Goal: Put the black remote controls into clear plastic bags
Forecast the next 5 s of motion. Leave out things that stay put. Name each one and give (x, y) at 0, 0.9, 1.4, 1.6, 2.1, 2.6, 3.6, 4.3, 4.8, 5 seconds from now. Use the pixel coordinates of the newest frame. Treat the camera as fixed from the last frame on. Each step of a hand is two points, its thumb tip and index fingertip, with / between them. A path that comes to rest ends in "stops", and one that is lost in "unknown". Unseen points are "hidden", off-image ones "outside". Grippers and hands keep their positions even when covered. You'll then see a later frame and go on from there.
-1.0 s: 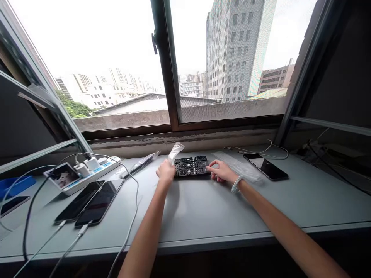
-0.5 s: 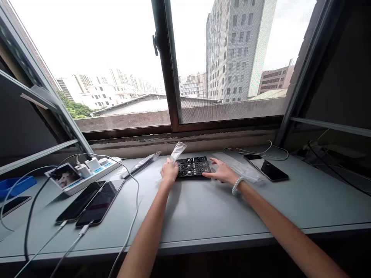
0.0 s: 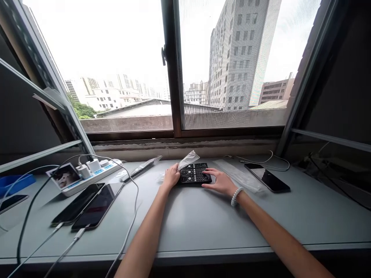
clear plastic bag: (182, 164) (196, 164) (202, 164) (203, 162) (202, 162) (209, 167) (236, 172) stops
left hand: (176, 171)/(181, 170) (185, 173)/(194, 165) (188, 168)/(185, 169) (190, 163)/(187, 166) (185, 158)/(185, 160) (190, 159)/(189, 158) (183, 161)/(184, 158) stops
right hand: (203, 185)/(203, 172) (213, 161)/(215, 154) (224, 159)/(226, 154) (227, 159)/(228, 155) (228, 157)/(227, 154) (212, 164)/(209, 166) (237, 169)/(235, 168) (220, 170)/(223, 164) (221, 173)/(222, 170) (220, 170)/(222, 164)

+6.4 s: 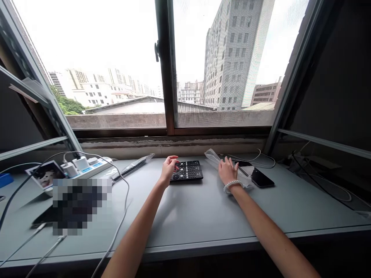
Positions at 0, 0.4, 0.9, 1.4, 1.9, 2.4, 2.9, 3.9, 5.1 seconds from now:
black remote control: (128, 168) (128, 168) (128, 168) (128, 168) (128, 168) (125, 171) (148, 160) (174, 171) (176, 172)
clear plastic bag: (134, 165) (134, 165) (134, 165) (134, 165) (134, 165) (132, 167) (155, 158) (183, 168) (185, 169)
left hand: (177, 160)/(178, 158) (177, 161)/(178, 159) (176, 161)/(177, 158) (176, 161)/(176, 159) (160, 157)/(162, 154) (144, 163)/(136, 160) (157, 160)/(160, 153) (182, 171)/(186, 161) (188, 174)/(190, 161)
right hand: (221, 164)/(220, 162) (221, 168)/(218, 170) (224, 169)/(224, 167) (224, 169)/(222, 168) (221, 168)/(221, 170) (221, 170)/(220, 170) (221, 170)/(220, 170) (211, 162)/(210, 161) (208, 159)/(205, 163)

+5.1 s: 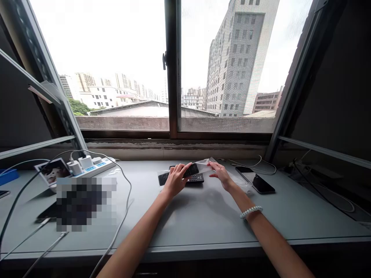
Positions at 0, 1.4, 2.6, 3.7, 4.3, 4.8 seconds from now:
black remote control: (179, 174) (214, 172) (186, 188) (191, 188) (187, 187) (187, 187)
clear plastic bag: (187, 171) (166, 158) (169, 162) (187, 177) (226, 159) (228, 170)
left hand: (189, 176)/(192, 164) (164, 162)/(166, 159) (174, 164)/(169, 159) (192, 172)/(192, 175) (203, 193)/(197, 171) (203, 190)/(195, 171)
right hand: (210, 162)/(206, 166) (227, 157)/(220, 158) (200, 193)/(200, 186) (197, 177)/(197, 171) (231, 156)/(227, 165) (234, 166)/(233, 162)

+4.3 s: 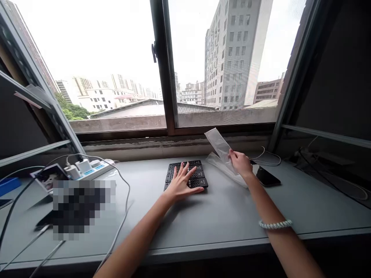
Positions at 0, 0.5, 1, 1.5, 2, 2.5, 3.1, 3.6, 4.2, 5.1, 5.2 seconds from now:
black remote control: (187, 185) (187, 185) (186, 185) (186, 175) (185, 176) (185, 176) (188, 177) (191, 177) (189, 172) (197, 158) (197, 158)
black remote control: (187, 175) (187, 176) (186, 176) (186, 168) stops
clear plastic bag: (225, 153) (228, 165) (225, 163) (225, 163) (219, 154) (186, 165) (170, 180) (165, 174) (153, 171) (157, 174) (156, 174)
left hand: (203, 190)/(197, 167) (203, 187)/(194, 168) (199, 193)/(191, 166) (199, 181)/(191, 161) (203, 175)/(194, 148) (180, 165)/(192, 159) (187, 173)/(186, 177) (177, 171)/(182, 171) (169, 164)/(173, 162) (171, 173)/(179, 167) (170, 171)/(177, 167)
right hand: (231, 150)/(227, 159) (235, 159)/(234, 155) (225, 161)/(224, 157) (228, 168)/(226, 161) (222, 153)/(219, 150) (203, 165)/(200, 161) (201, 174)/(200, 175) (200, 176)/(201, 171) (201, 166)/(201, 161) (202, 166)/(201, 164) (201, 167)/(199, 167)

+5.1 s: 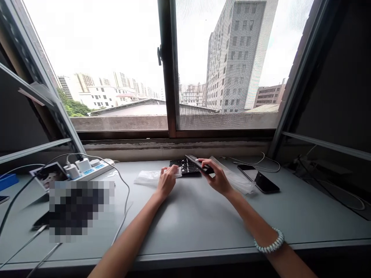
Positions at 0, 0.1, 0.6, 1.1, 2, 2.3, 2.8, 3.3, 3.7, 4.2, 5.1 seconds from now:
black remote control: (199, 164) (200, 164) (202, 161) (208, 164) (202, 174) (199, 175) (189, 181) (186, 181) (195, 171) (191, 170) (179, 182)
clear plastic bag: (158, 177) (157, 177) (159, 174) (158, 176) (160, 183) (156, 186) (157, 184) (160, 184) (177, 175) (179, 174) (184, 180)
left hand: (172, 176)/(179, 171) (170, 174)/(177, 171) (173, 172)/(175, 176) (180, 174)/(182, 174) (189, 185)/(187, 181) (187, 186)/(184, 182) (187, 185)/(186, 180) (193, 185)/(190, 178) (186, 179)/(183, 171) (185, 179)/(184, 171) (193, 187)/(197, 174)
right hand: (203, 171)/(203, 169) (203, 172)/(201, 171) (209, 173)/(203, 176) (217, 157)/(222, 154) (218, 162)/(213, 164) (212, 167)/(209, 166) (199, 176)/(191, 174) (196, 176)/(189, 171) (212, 161)/(203, 162) (211, 159)/(200, 160) (197, 175)/(195, 173)

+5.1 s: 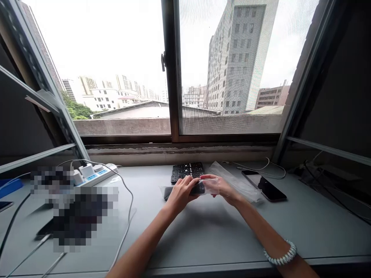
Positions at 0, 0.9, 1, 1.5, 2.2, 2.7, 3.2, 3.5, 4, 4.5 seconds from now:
black remote control: (184, 190) (156, 178) (153, 175) (147, 176) (143, 177) stops
black remote control: (189, 175) (189, 175) (189, 175) (189, 175) (189, 175) (189, 175) (189, 175) (187, 180) (186, 180) (196, 189)
clear plastic bag: (235, 181) (235, 181) (235, 181) (235, 182) (230, 178) (200, 196) (200, 195) (195, 195) (198, 196) (195, 197)
clear plastic bag: (190, 188) (162, 177) (157, 175) (152, 175) (148, 176) stops
left hand: (198, 194)/(201, 181) (167, 174)/(172, 173) (163, 177)/(168, 175) (164, 179)/(165, 177) (174, 175)/(172, 169) (181, 175)/(182, 165) (186, 189)/(186, 178) (181, 193)/(186, 178) (194, 191)/(191, 179) (217, 220)/(216, 199)
right hand: (202, 182)/(199, 179) (212, 176)/(209, 173) (219, 177)/(215, 175) (231, 180)/(225, 178) (234, 178)/(231, 176) (204, 192)/(199, 187) (213, 184)/(209, 181) (213, 185)/(210, 183) (215, 183)/(211, 181) (205, 187)/(207, 184)

